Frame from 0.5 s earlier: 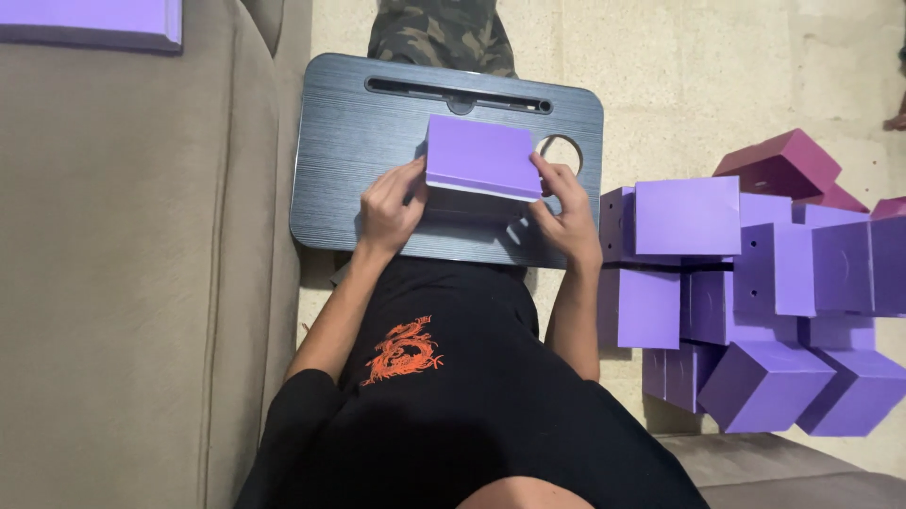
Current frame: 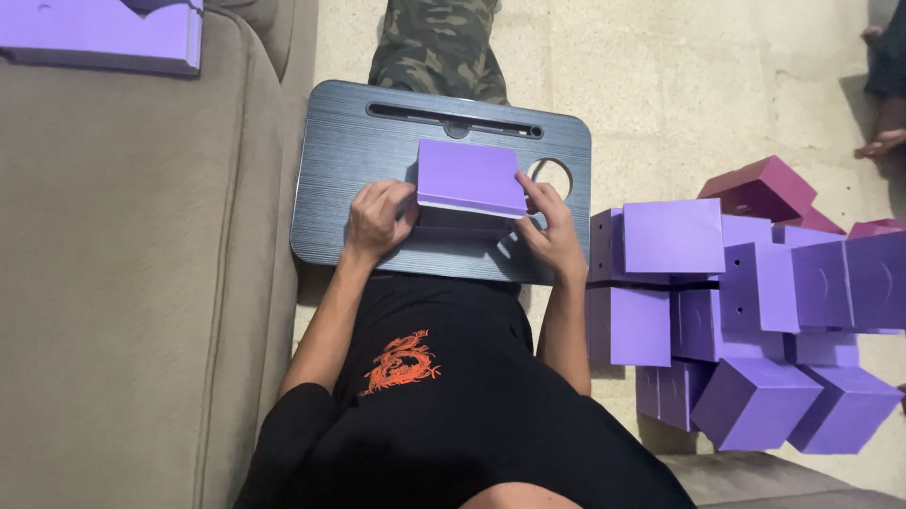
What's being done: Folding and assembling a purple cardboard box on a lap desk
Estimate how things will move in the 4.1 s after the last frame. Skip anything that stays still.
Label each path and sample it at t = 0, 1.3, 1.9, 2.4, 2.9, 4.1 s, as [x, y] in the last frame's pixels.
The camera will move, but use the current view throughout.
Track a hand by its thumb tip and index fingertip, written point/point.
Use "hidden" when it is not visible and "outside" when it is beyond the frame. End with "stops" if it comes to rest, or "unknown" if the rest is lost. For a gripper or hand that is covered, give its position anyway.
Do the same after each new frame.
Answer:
left hand: [416, 200]/[413, 189] [412, 203]/[410, 182] [411, 199]/[404, 182] [436, 215]/[434, 183] [434, 229]/[435, 203] [429, 213]/[431, 205]
right hand: [514, 212]/[521, 173] [517, 210]/[524, 172] [523, 205]/[528, 167] [533, 224]/[527, 171] [517, 224]/[516, 188] [519, 215]/[514, 194]

